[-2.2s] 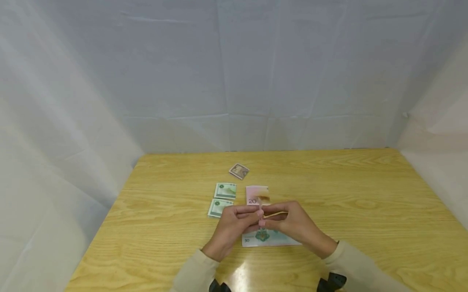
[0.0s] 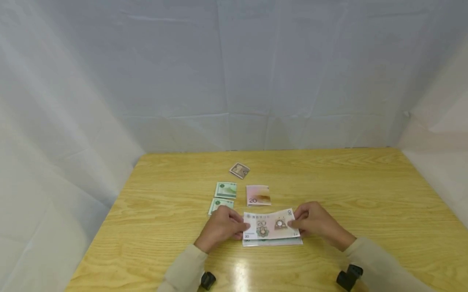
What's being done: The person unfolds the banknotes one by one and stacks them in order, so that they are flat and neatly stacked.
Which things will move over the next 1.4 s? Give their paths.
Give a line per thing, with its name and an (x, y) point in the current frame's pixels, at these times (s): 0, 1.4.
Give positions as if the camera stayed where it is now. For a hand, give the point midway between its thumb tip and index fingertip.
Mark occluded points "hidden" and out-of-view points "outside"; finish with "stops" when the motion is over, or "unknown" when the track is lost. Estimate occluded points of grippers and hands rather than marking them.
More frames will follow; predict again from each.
left hand: (240, 223) (236, 214)
right hand: (282, 221) (280, 211)

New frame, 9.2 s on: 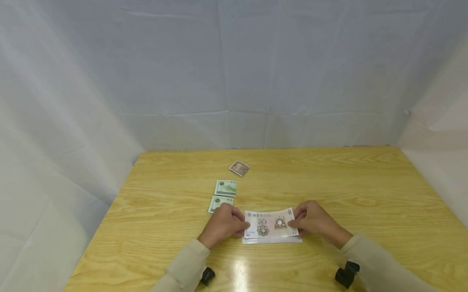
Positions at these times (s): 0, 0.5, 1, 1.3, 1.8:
left hand: (241, 223) (240, 225) (222, 211) (204, 203) (207, 204)
right hand: (283, 221) (285, 221) (280, 213) (264, 205) (244, 199)

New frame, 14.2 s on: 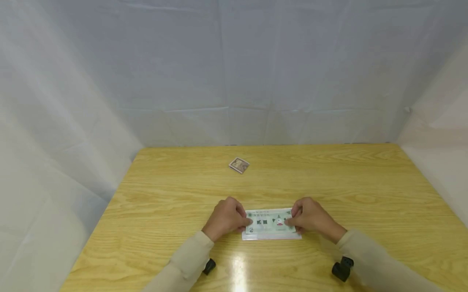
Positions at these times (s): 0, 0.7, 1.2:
left hand: (242, 220) (238, 204) (222, 170)
right hand: (281, 219) (280, 212) (262, 191)

